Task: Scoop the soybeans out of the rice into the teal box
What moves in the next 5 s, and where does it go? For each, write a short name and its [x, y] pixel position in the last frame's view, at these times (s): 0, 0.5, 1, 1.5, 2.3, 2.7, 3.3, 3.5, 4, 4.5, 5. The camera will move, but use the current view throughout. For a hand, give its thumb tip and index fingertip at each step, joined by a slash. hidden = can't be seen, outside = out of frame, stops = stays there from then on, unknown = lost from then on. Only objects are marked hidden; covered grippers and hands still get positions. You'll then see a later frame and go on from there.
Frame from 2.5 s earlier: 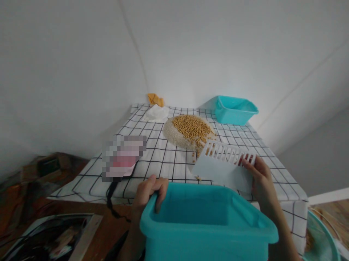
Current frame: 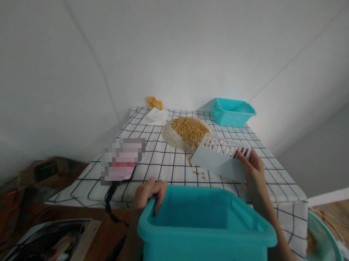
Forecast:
teal plastic box: [204, 223] [203, 225] [202, 226] [199, 226] [187, 226] [188, 225] [210, 223] stops
white slotted plastic scraper: [222, 157] [210, 169] [213, 168] [217, 160] [184, 165] [208, 156] [225, 151] [224, 158] [224, 154] stops
left hand: [158, 175]/[154, 211] [157, 174]/[155, 210] [157, 174]/[155, 212] [153, 176]/[151, 214] [138, 173]/[136, 212] [141, 175]/[136, 212] [158, 172]/[156, 208] [157, 175]/[156, 209] stops
right hand: [238, 153]/[237, 155] [225, 161]/[224, 161] [230, 160]/[229, 159] [233, 155]/[230, 154] [199, 157]/[198, 157] [224, 152]/[224, 152] [240, 150]/[240, 153] [240, 153]/[240, 156] [240, 150]/[238, 153] stops

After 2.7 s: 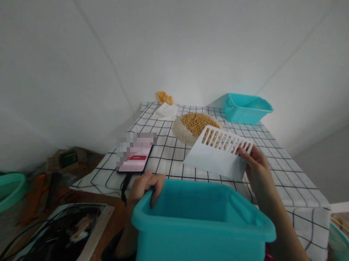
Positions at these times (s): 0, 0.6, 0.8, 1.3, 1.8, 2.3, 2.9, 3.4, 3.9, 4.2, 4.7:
teal plastic box: [201, 220] [223, 220] [222, 222] [220, 221] [220, 221] [221, 222] [221, 222] [221, 223] stops
white slotted plastic scraper: [220, 152] [237, 149] [236, 155] [237, 151] [235, 150] [236, 150] [233, 152] [225, 154] [221, 164] stops
left hand: [155, 167]/[150, 202] [171, 165]/[169, 199] [170, 168]/[168, 201] [171, 168]/[169, 201] stops
right hand: [238, 149]/[237, 149] [255, 147]/[255, 152] [255, 151]/[254, 155] [254, 148]/[252, 151] [251, 147]/[249, 151] [252, 149]/[250, 152] [248, 150]/[247, 152] [242, 152]/[241, 152] [238, 156]/[236, 159] [233, 154]/[232, 157] [235, 156]/[233, 156]

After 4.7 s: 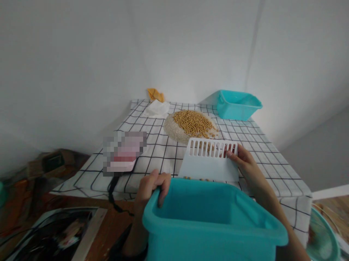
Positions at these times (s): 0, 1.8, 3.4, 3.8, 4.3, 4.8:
teal plastic box: [211, 220] [206, 210] [207, 212] [208, 214] [208, 217] [207, 217]
white slotted plastic scraper: [210, 159] hidden [248, 140] [245, 145] [248, 144] [241, 143]

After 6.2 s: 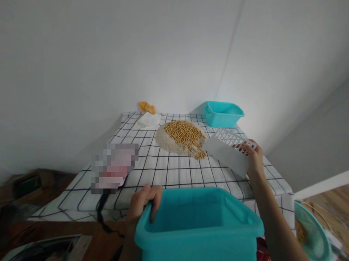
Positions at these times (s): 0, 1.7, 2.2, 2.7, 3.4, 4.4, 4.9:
white slotted plastic scraper: [230, 151] [239, 157] [233, 163] [235, 165] [236, 170] [211, 169] [210, 167]
right hand: [242, 147]/[243, 147] [255, 152]/[255, 154] [247, 157]/[247, 154] [248, 158]/[247, 158] [248, 163]/[249, 159] [220, 161]/[221, 156] [220, 157]/[221, 153]

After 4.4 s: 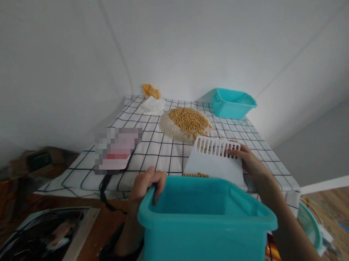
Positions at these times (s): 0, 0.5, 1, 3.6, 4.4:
white slotted plastic scraper: [215, 159] [214, 157] [213, 148] [236, 155] [237, 153]
right hand: [226, 152]/[227, 147] [227, 148]/[228, 144] [225, 143]/[225, 141] [250, 148]/[250, 146] [251, 148]/[252, 148]

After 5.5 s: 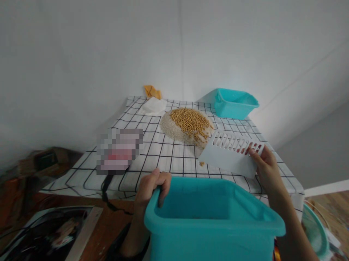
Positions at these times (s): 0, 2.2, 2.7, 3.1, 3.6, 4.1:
white slotted plastic scraper: [232, 152] [230, 156] [226, 158] [213, 158] [244, 125] [234, 131]
right hand: [249, 149]/[248, 148] [247, 150]/[245, 148] [242, 153]/[240, 152] [228, 148]/[225, 148] [260, 123]/[258, 122] [248, 129]/[249, 131]

